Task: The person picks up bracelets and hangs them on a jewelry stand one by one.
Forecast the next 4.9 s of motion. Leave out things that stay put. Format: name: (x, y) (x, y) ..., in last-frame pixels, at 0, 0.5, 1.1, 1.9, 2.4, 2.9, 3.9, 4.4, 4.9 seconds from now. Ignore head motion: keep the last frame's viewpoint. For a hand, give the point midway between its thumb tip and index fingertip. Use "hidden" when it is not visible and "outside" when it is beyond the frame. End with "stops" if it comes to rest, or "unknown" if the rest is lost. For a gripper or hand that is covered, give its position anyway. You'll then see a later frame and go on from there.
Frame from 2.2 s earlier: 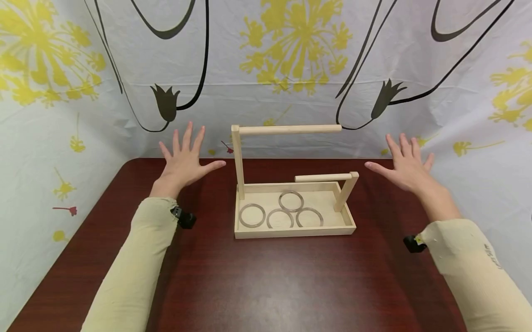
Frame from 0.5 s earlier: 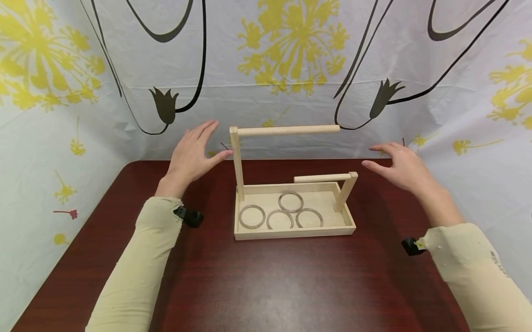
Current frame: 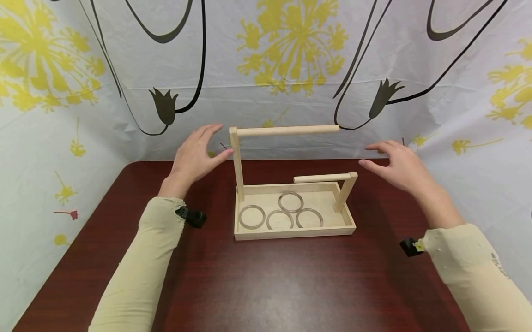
right hand: (368, 156) (362, 158) (355, 163) (336, 170) (313, 174) (290, 182) (262, 202) stops

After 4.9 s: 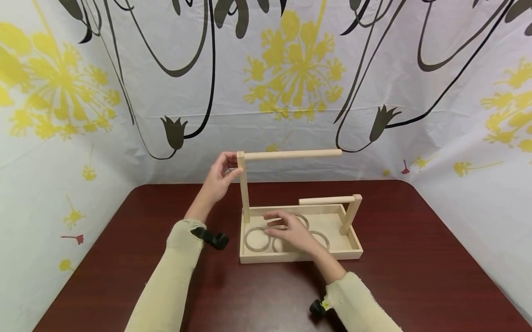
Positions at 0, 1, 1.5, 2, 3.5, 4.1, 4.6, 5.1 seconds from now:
translucent pinkish bangle bracelet: (257, 240) (257, 240) (257, 237) (257, 235) (256, 230) (256, 226) (257, 224) (256, 221)
right hand: (269, 223) (264, 228) (258, 233) (258, 237) (256, 229) (256, 225) (257, 223) (257, 220)

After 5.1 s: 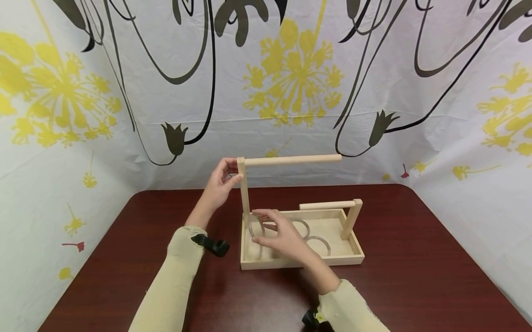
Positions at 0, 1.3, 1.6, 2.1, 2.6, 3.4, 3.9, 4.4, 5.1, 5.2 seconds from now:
translucent pinkish bangle bracelet: (257, 226) (264, 216) (267, 214) (271, 211) (278, 208) (287, 199) (295, 192) (302, 187) (310, 179) (313, 177)
right hand: (258, 225) (266, 215) (269, 213) (275, 210) (282, 206) (292, 197) (300, 192) (307, 187) (316, 178) (318, 176)

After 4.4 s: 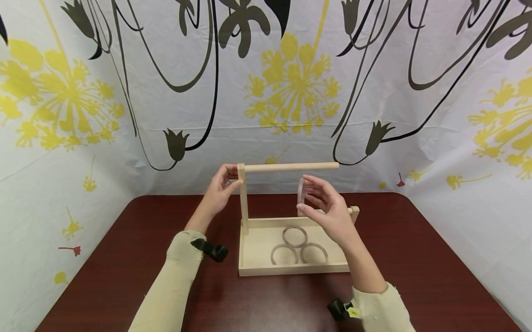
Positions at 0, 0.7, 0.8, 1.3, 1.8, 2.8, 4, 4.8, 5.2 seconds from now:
translucent pinkish bangle bracelet: (301, 193) (309, 185) (311, 183) (320, 180) (329, 174) (344, 167) (334, 169) (315, 167) (306, 167)
right hand: (306, 192) (315, 183) (316, 182) (325, 179) (334, 174) (349, 165) (340, 167) (322, 169) (312, 171)

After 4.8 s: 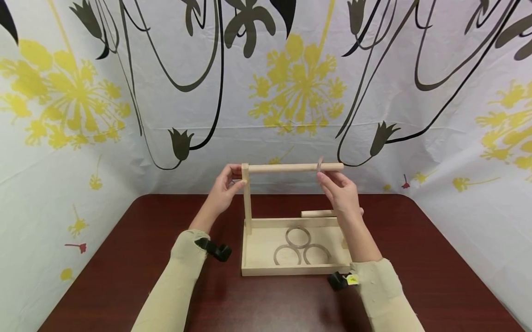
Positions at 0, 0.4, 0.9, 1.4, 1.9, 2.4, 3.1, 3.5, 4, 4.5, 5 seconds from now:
translucent pinkish bangle bracelet: (319, 168) (310, 168) (301, 169) (297, 172) stops
right hand: (327, 170) (316, 171) (307, 172) (303, 175) (305, 174) (307, 172) (322, 174) (330, 178) (339, 186) (322, 204) (312, 214)

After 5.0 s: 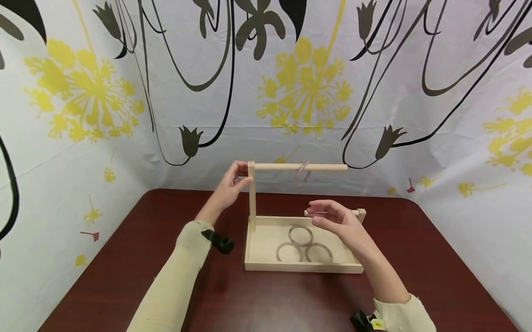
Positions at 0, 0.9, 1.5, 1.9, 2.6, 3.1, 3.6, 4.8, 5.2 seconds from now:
translucent pinkish bangle bracelet: (289, 254) (289, 254) (289, 254) (289, 254) (289, 254) (289, 254) (289, 254) (283, 249) (277, 246)
right hand: (316, 213) (307, 222) (302, 229) (299, 234) (297, 236) (296, 239) (294, 242) (281, 246) (280, 249)

